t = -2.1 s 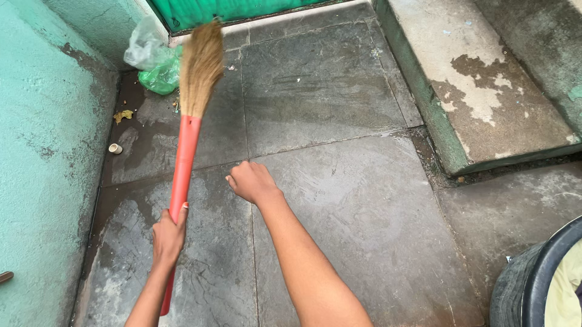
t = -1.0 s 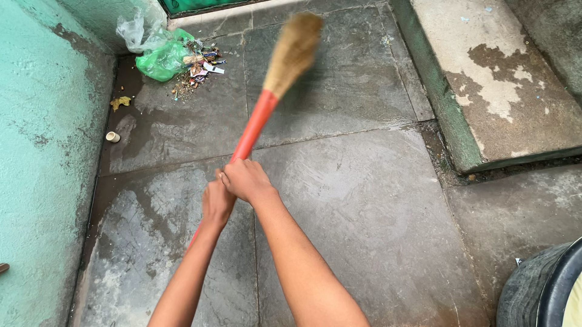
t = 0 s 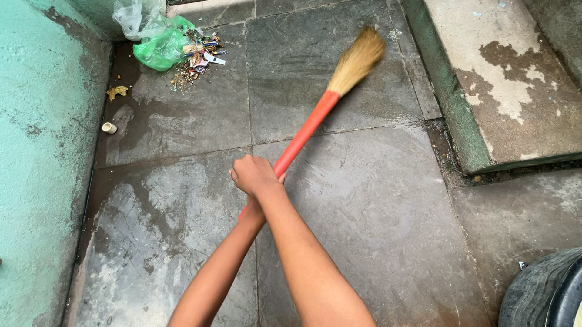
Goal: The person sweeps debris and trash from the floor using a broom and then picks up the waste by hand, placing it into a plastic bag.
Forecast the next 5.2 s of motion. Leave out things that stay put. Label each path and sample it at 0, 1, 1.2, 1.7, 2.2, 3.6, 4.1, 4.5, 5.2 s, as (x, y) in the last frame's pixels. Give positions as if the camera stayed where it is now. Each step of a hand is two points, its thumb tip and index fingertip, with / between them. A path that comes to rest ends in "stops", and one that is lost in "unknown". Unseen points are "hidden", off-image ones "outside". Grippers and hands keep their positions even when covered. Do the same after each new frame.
grass broom with red handle: (315, 119) (252, 117) (250, 121) (192, 98) (245, 180) (291, 157) (226, 110) (277, 125) (284, 116)
left hand: (284, 179)/(277, 176) (217, 185)/(206, 181) (221, 193)/(208, 189) (197, 174)/(182, 178) (202, 270)/(186, 260) (224, 225)/(208, 218) (218, 179)/(204, 183) (267, 204)/(257, 182) (250, 192)/(261, 188)
right hand: (232, 172)/(242, 175) (237, 154)/(247, 158) (240, 158)/(249, 161) (237, 156)/(248, 160) (232, 160)/(242, 163) (211, 174)/(222, 178) (216, 178)/(222, 181) (213, 177)/(211, 168) (275, 164)/(277, 167)

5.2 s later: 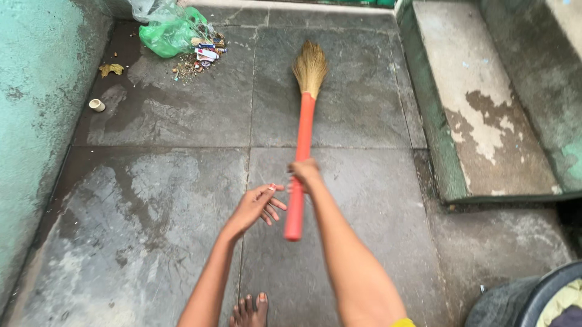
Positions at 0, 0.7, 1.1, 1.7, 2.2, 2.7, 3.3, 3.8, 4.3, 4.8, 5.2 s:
grass broom with red handle: (306, 123) (251, 122) (192, 266) outside outside outside outside outside (205, 291) (208, 251) (258, 144)
left hand: (272, 189)/(280, 188) (145, 171)/(131, 169) (30, 269)/outside outside outside outside outside outside outside outside outside
right hand: (289, 168)/(291, 171) (320, 147)/(328, 132) (228, 204)/(219, 197) (188, 303)/(170, 303) (185, 290)/(165, 286) (216, 299)/(205, 288) (213, 299)/(203, 286) outside/(174, 326) (259, 242)/(250, 229) (261, 221)/(257, 209) (305, 146)/(306, 137)

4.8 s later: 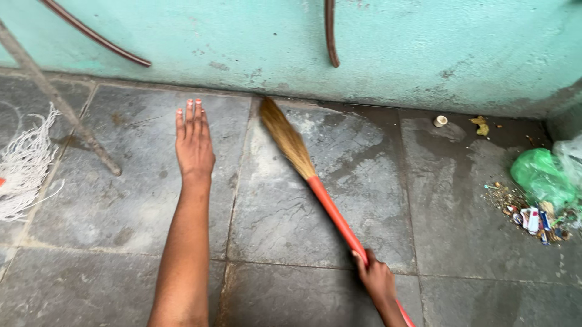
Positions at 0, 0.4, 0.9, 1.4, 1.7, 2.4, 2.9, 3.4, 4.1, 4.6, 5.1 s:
grass broom with red handle: (326, 202) (441, 254) (410, 279) (495, 224) (513, 249) (488, 278) (558, 281) outside outside outside outside
green plastic bag: (543, 177) (543, 177) (543, 177) (543, 177) (543, 177) (543, 177) outside (541, 176) stops
left hand: (203, 138)/(201, 108) (285, 90)/(305, 64) (408, 108)/(425, 82) (414, 115)/(427, 90) (413, 116)/(426, 90) (433, 134)/(454, 108) (455, 137)/(481, 108) (449, 134)/(472, 112) (498, 187)/(531, 177) (479, 169)/(498, 156) (491, 170)/(515, 156)
right hand: (357, 256)/(367, 251) (453, 319)/(465, 320) outside (499, 276)/(505, 287) (502, 308)/(494, 314) outside outside outside outside outside outside

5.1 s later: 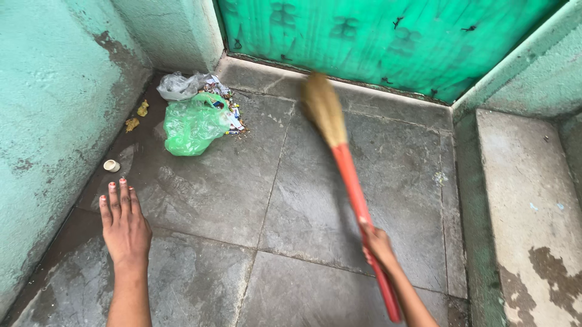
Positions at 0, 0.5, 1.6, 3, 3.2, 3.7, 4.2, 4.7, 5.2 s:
grass broom with red handle: (348, 173) (288, 169) (221, 213) (272, 187) (264, 202) stops
left hand: (137, 213)/(127, 187) (155, 207)/(152, 180) (183, 259)/(163, 250) (235, 201)/(221, 199) (230, 209)/(216, 202) (228, 211)/(213, 209) (273, 288)/(262, 292) (321, 280)/(309, 288) (555, 149)/(517, 140)
right hand: (363, 218)/(364, 240) (294, 212)/(297, 231) (348, 183)/(350, 164) (318, 85)/(311, 81) (329, 101)/(313, 82) (349, 129)/(330, 99) (351, 147)/(332, 116) (365, 169)/(358, 150) (432, 156)/(413, 147)

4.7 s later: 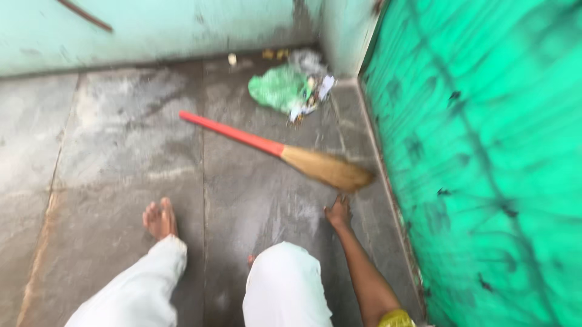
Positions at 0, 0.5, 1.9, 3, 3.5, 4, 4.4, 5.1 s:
grass broom with red handle: (266, 145) (266, 145) (266, 145) (223, 142) (240, 106) (206, 114) (222, 109) (216, 98)
left hand: (173, 201)/(159, 192) outside (211, 142)/(212, 131) (216, 163)/(210, 148) (236, 115)/(243, 96) (193, 125)/(194, 112) (215, 119)/(206, 116) (220, 118)/(202, 113)
right hand: (324, 208)/(342, 191) (365, 273)/(368, 247) (321, 128)/(317, 99) (303, 97)/(298, 77) (283, 92)/(289, 52) (243, 105)/(240, 84) (241, 114)/(239, 104) (268, 112)/(263, 100)

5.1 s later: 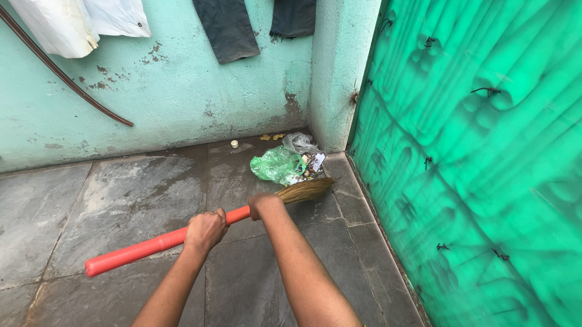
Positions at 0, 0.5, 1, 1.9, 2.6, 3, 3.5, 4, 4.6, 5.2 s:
grass broom with red handle: (231, 216) (280, 239) (285, 228) (303, 207) (281, 207) (263, 280) (247, 228) (249, 246) (245, 243) (254, 228)
left hand: (225, 224)/(213, 220) (250, 263)/(256, 244) (256, 252)/(268, 235) (302, 231)/(302, 218) (259, 246)/(262, 225) (220, 304)/(232, 279) (203, 263)/(228, 242) (195, 279)/(214, 255) (218, 284)/(224, 258) (230, 282)/(214, 260)
right hand: (257, 219)/(256, 212) (263, 218)/(265, 212) (257, 218)/(262, 205) (269, 212)/(272, 204) (267, 209)/(267, 206) (273, 210)/(270, 208) (273, 213)/(269, 211) (270, 212)/(268, 211) (283, 209)/(281, 204) (312, 180)/(322, 179)

